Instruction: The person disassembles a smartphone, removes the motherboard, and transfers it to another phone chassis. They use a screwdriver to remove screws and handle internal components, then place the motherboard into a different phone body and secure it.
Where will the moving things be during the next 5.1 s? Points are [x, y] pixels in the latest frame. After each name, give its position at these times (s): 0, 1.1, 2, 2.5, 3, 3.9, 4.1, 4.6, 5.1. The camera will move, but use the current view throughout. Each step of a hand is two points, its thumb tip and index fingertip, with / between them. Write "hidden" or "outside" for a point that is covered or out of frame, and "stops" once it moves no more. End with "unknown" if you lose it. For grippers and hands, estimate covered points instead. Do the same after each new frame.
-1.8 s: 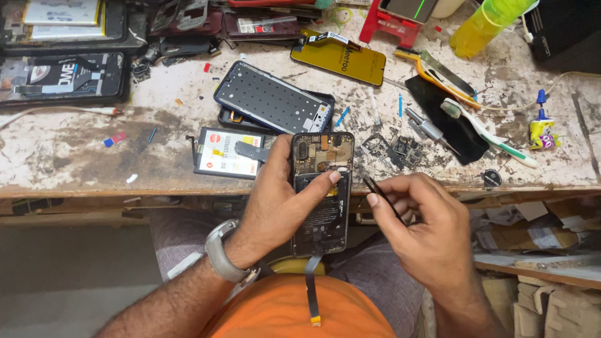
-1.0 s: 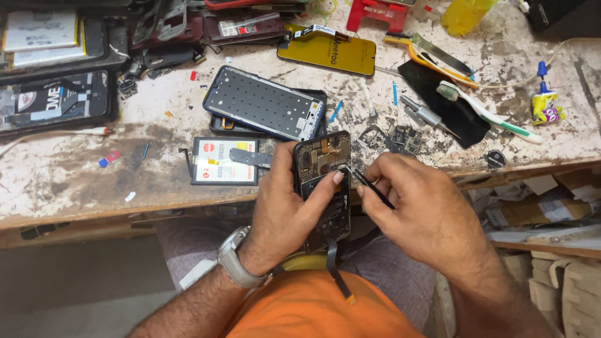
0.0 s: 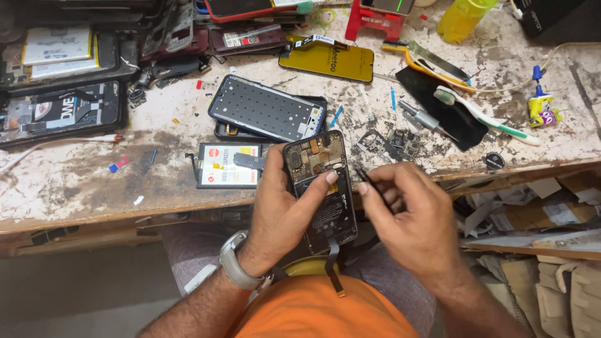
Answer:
opened black smartphone with battery and flex cable: [322, 192] [321, 197] [322, 197] [322, 197] [319, 197] [320, 198] [321, 198] [320, 200] [320, 205]
black tweezers: [376, 191] [371, 165] [372, 161] [376, 160] [391, 156] [379, 155] [379, 155] [376, 154] [355, 148]
right hand: [362, 188]/[369, 180] [372, 174]/[372, 162] [371, 168]/[373, 159] [369, 168]/[371, 155] [378, 159]/[382, 138] [369, 160]/[369, 145] [369, 162]/[367, 148] [366, 157]/[368, 142] [367, 160]/[371, 153]

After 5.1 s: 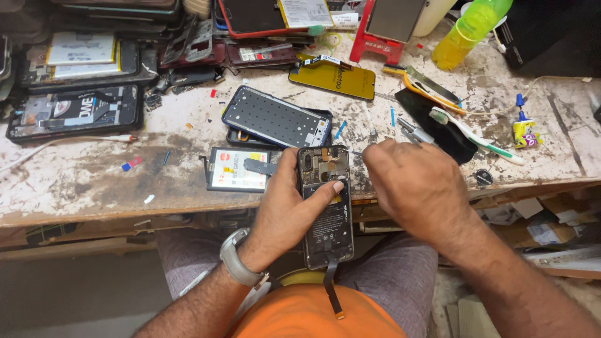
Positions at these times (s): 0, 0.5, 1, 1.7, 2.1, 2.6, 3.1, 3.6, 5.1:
opened black smartphone with battery and flex cable: [326, 207] [327, 205] [328, 206] [325, 212] [325, 206] [326, 197] stops
black tweezers: [361, 154] [383, 158] [364, 156] [392, 159] [403, 152] [393, 172] [391, 187] [390, 187] [383, 191]
copper-colored phone motherboard: [325, 165] [327, 164] [329, 166] [334, 174] [331, 166] [327, 158] stops
left hand: [338, 184]/[317, 153] [340, 186]/[322, 158] [341, 186]/[322, 154] [343, 196]/[324, 159] [340, 190]/[326, 158] [342, 181]/[320, 148] [346, 185]/[317, 143] [347, 185]/[316, 146] [343, 182]/[312, 148]
right hand: [371, 165]/[375, 159] [373, 162]/[383, 156] [374, 168]/[380, 158] [384, 166]/[384, 158] [389, 160]/[387, 143] [394, 174]/[383, 161] [378, 185]/[383, 172] [380, 188]/[382, 173] [366, 190]/[376, 175]

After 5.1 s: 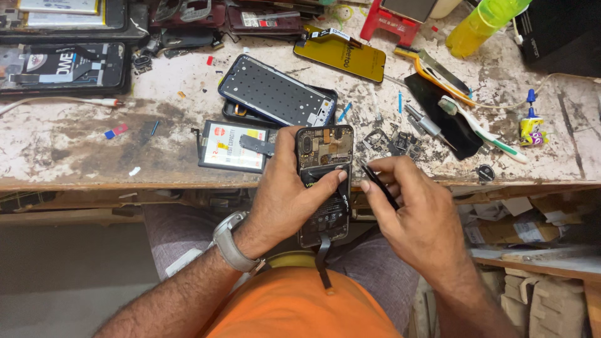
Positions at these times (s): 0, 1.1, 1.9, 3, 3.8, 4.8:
opened black smartphone with battery and flex cable: [324, 186] [316, 207] [327, 182] [332, 182] [331, 179] [336, 182]
black tweezers: [380, 187] [377, 125] stops
silver precision screwdriver: [427, 125] hidden [457, 139] [397, 160] [389, 164] [401, 164]
copper-colored phone motherboard: [326, 146] [317, 152] [334, 137] [338, 136] [337, 133] [343, 135]
left hand: [340, 174]/[311, 134] [309, 165]/[321, 133] [295, 113]/[348, 111] [301, 112]/[352, 110] [301, 108]/[352, 108] [311, 104]/[372, 144]
right hand: [364, 185]/[375, 170] [375, 120]/[382, 110] [455, 138]/[475, 128] [380, 165]/[403, 152] [387, 179]/[389, 156] [397, 183]/[395, 171]

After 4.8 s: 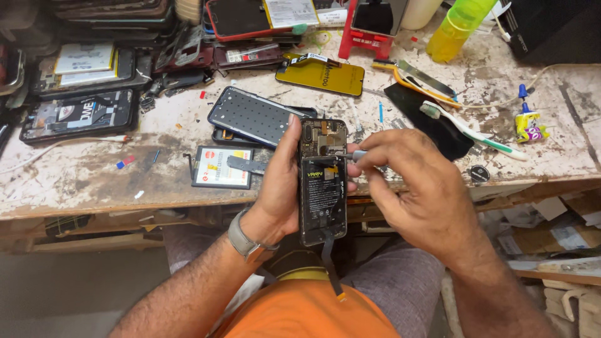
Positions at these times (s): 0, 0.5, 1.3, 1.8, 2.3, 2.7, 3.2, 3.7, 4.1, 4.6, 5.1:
opened black smartphone with battery and flex cable: [324, 182] [353, 183] [376, 195] [346, 191] [340, 187] [336, 186] [336, 193] [332, 197] [338, 200] [321, 212] [332, 205]
silver precision screwdriver: [368, 156] [411, 157] [456, 157] [424, 185] [420, 193] [377, 194] [385, 195] [429, 215] [424, 188] [367, 176] [428, 122]
copper-colored phone motherboard: [325, 138] [328, 144] [356, 153] [348, 154] [345, 154] [339, 150] [342, 155] [336, 158] [348, 163] [345, 174] [373, 141]
left hand: [291, 115]/[354, 143] [294, 120]/[350, 140] [325, 128]/[379, 148] [310, 131]/[377, 151] [304, 132]/[370, 146] [301, 130]/[366, 147] [299, 133]/[363, 146] [303, 144]/[369, 162] [314, 164]/[366, 168] [332, 177]/[366, 172] [309, 134]/[372, 155]
right hand: [369, 174]/[364, 163] [413, 163]/[409, 151] [444, 156]/[456, 145] [414, 188]/[429, 172] [405, 197]/[420, 180] [370, 222]/[370, 199] [375, 217]/[377, 197] [415, 216]/[431, 203] [382, 182]/[381, 160] [352, 189]/[339, 170] [386, 130]/[390, 114]

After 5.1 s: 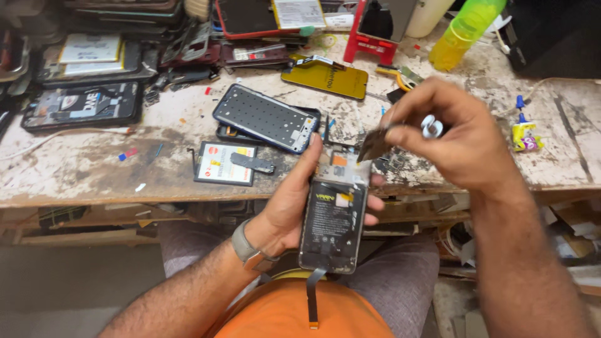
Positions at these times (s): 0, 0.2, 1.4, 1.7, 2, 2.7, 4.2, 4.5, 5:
opened black smartphone with battery and flex cable: [336, 208] [350, 179] [393, 136] [404, 129] stops
silver precision screwdriver: [430, 127] [493, 99] [488, 148] [477, 142] [459, 137] [439, 142] [402, 160] stops
copper-colored phone motherboard: [375, 144] [424, 103] [433, 150] [420, 144] [406, 136] [384, 134] [378, 120] [383, 122] [385, 115]
left hand: [310, 136]/[373, 158] [337, 139]/[347, 144] [375, 100]/[360, 65] [386, 88]/[374, 68] [405, 142]/[403, 125] [381, 142]/[376, 124] [369, 128]/[379, 90] [373, 133]/[382, 96] [378, 123]/[387, 89]
right hand: [387, 134]/[393, 117] [448, 89]/[466, 82] [450, 136]/[463, 129] [442, 133]/[452, 132] [429, 126]/[432, 128] [400, 135]/[406, 119] [382, 148]/[391, 136] [387, 150]/[396, 139] [389, 150]/[392, 133]

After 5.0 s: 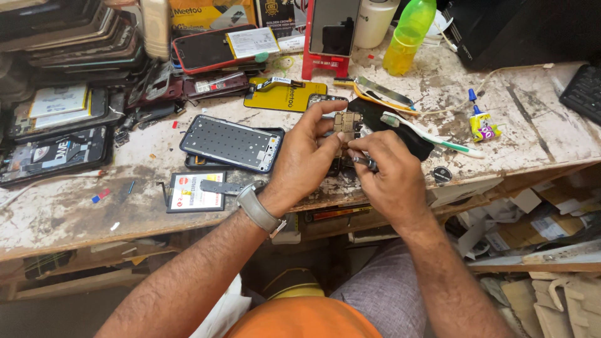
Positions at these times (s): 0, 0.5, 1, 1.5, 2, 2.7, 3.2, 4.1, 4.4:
silver precision screwdriver: [365, 162] [378, 156] [370, 163] [374, 160] [376, 161] [381, 148] [399, 143] [408, 158] [387, 155]
copper-colored phone motherboard: [347, 127] [357, 120] [351, 124] [355, 131] [343, 125] [323, 118] [320, 118] [323, 129] [334, 143]
left hand: [341, 135]/[345, 103] [347, 131]/[350, 95] [351, 130]/[349, 103] [346, 137]/[351, 108] [335, 130]/[335, 100] [318, 125]/[315, 94] [312, 123]/[309, 91] [315, 133]/[318, 107] [323, 150]/[324, 115]
right hand: [356, 158]/[355, 142] [360, 149]/[361, 142] [358, 159]/[359, 145] [361, 153]/[365, 145] [358, 154]/[361, 150] [365, 151]/[359, 144] [381, 143]/[377, 137] [383, 148]/[380, 139] [360, 148]/[358, 131]

